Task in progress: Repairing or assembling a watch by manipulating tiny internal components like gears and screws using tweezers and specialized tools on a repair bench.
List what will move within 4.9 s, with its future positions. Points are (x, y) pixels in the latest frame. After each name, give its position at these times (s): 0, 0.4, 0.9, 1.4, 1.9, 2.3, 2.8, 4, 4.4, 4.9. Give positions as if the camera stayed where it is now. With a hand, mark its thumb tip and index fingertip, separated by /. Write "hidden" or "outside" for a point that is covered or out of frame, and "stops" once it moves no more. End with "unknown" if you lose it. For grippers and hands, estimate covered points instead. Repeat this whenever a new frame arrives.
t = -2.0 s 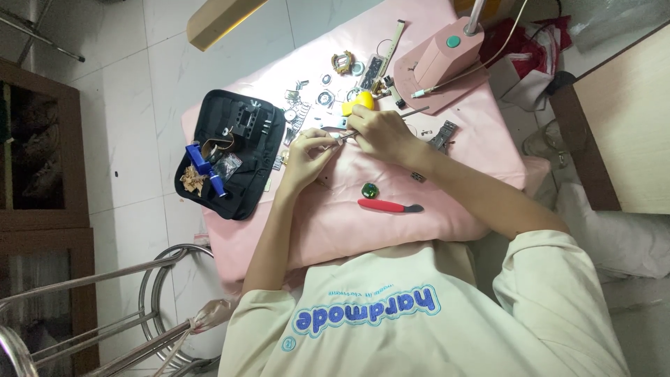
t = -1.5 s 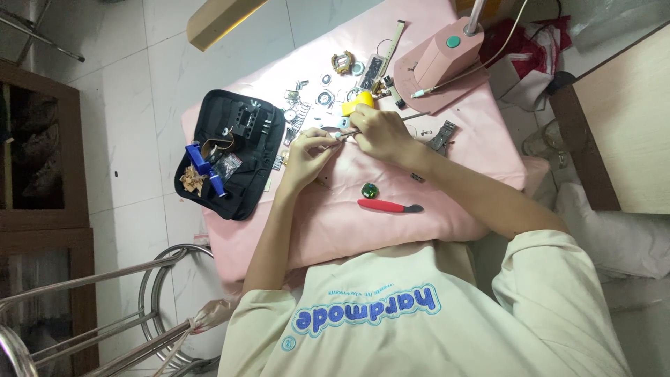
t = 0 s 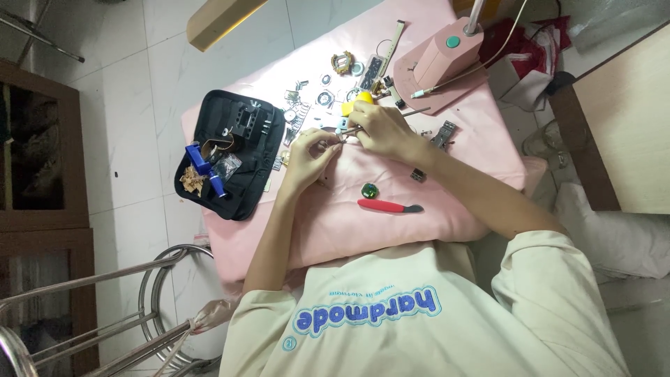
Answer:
small watchmaker's hammer with white tip: (379, 123) (373, 126) (364, 121) (364, 125) (367, 130) (373, 130) (376, 125) (365, 122) (373, 119) (378, 123)
right hand: (359, 132)/(355, 128) (355, 134)/(352, 131) (357, 133)/(347, 131) (358, 138)/(343, 133) (356, 141)/(343, 137) (360, 143)/(347, 135) (359, 134)/(351, 129) (355, 135)/(344, 131) (356, 129)/(349, 124) (357, 130)/(352, 127)

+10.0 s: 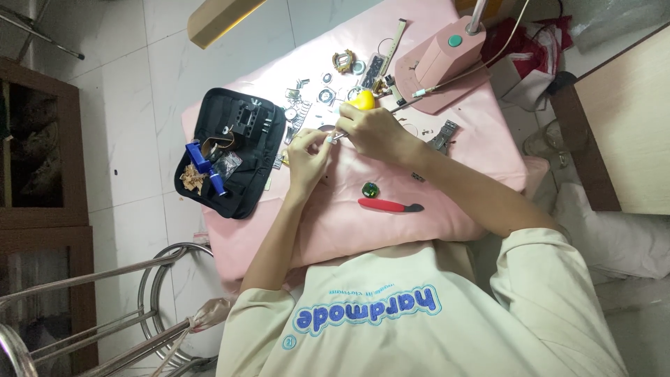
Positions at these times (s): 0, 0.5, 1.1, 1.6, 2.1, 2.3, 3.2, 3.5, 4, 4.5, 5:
small watchmaker's hammer with white tip: (370, 123) (368, 125) (370, 126) (370, 126) (370, 127) (372, 127) (376, 135) (366, 128) (359, 120) (368, 127) (373, 123)
right hand: (353, 131)/(344, 127) (353, 131)/(343, 132) (355, 131)/(343, 133) (354, 134)/(342, 135) (354, 134)/(344, 136) (353, 138)/(347, 136) (352, 140)/(348, 140) (355, 138)/(341, 138) (353, 136)/(339, 136) (352, 135)/(342, 138) (356, 126)/(349, 130)

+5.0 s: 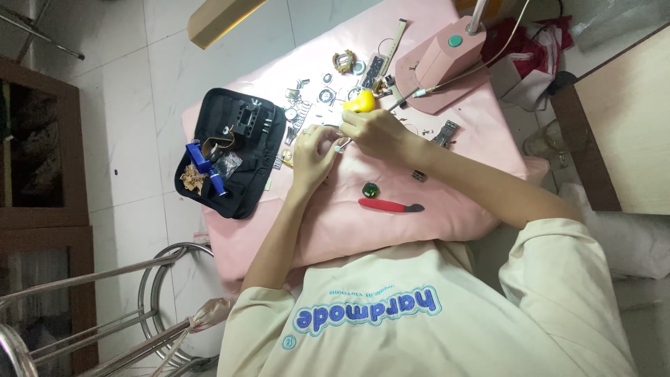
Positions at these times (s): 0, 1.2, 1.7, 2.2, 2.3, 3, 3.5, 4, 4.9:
small watchmaker's hammer with white tip: (374, 123) (380, 115) (388, 116) (393, 123) (392, 122) (392, 125) (403, 128) (398, 133) (392, 139)
dark metal watch band piece: (332, 129) (285, 99) (280, 104) (288, 108) (289, 108) (286, 112) stops
thin metal pin punch: hidden (303, 97) (310, 96) (316, 101) (315, 101) (314, 104) (324, 114) (320, 114) (314, 111)
left hand: (342, 141)/(337, 135) (276, 91)/(270, 94) (273, 98)/(265, 101) (281, 100)/(271, 102) (281, 100)/(271, 102) (277, 102)/(267, 107) (271, 105)/(262, 121) (283, 108)/(271, 119) (276, 108)/(269, 119)
right hand: (356, 125)/(350, 129) (313, 90)/(318, 82) (317, 74)/(331, 86) (326, 78)/(339, 90) (321, 83)/(338, 92) (320, 87)/(333, 93) (336, 92)/(349, 101) (331, 99)/(347, 101) (329, 109)/(339, 97)

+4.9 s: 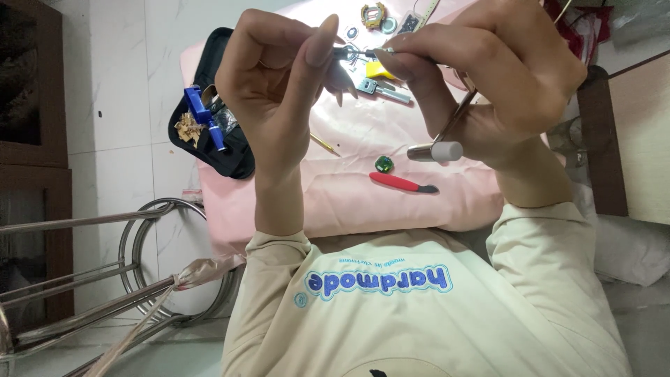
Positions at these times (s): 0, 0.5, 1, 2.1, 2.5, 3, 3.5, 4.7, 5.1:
small watchmaker's hammer with white tip: (466, 102) (461, 96) (436, 110) (438, 108) (481, 72) (400, 30) (372, 117) (378, 124) (378, 124)
dark metal watch band piece: (341, 53) (340, 55) (336, 50) (338, 45) (342, 49) (264, 9) hidden (345, 29) (347, 37)
thin metal pin punch: (372, 53) (367, 54) (381, 57) (383, 48) (398, 33) (359, 96) (346, 118) (357, 122) (357, 122)
left hand: (329, 39)/(314, 55) (322, 38)/(311, 52) (295, 37)/(308, 14) (315, 30)/(332, 41) (313, 36)/(342, 39) (239, 17)/(260, 10) outside (325, 23)/(337, 1) (330, 35)/(342, 16)
right hand: (394, 52)/(405, 39) (388, 44)/(402, 44) (384, 55)/(387, 42) (384, 41)/(389, 34) (456, 7)/(429, 46) (336, 12)/(357, 16) (340, 114)/(348, 105) (354, 14)/(349, 48) (354, 33)/(347, 50)

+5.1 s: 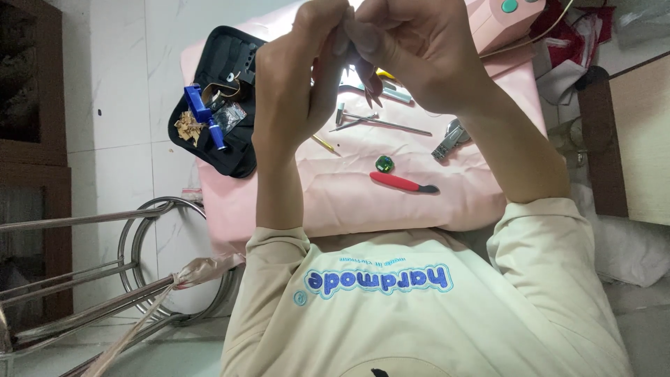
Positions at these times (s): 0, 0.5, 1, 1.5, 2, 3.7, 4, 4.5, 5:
dark metal watch band piece: (349, 37) (351, 48) (287, 16) (284, 12) (280, 12) hidden hidden (283, 7) hidden
metal tweezers: hidden hidden hidden hidden (357, 76) (334, 8) (334, 9) (335, 13) (340, 11)
silver case-back wrench: (381, 92) (381, 92) (359, 90) (357, 97) (365, 105) stops
left hand: (331, 35)/(344, 16) (330, 36)/(339, 36) (262, 15)/(277, 11) (258, 12)/(276, 5) (257, 14)/(268, 8) (243, 1)/outside (248, 3)/outside (258, 6)/outside (251, 0)/outside
right hand: (356, 32)/(348, 49) (361, 35)/(376, 60) (360, 62)/(366, 62) (362, 68)/(353, 68) (372, 69)/(367, 80) (346, 2)/(366, 18) unknown

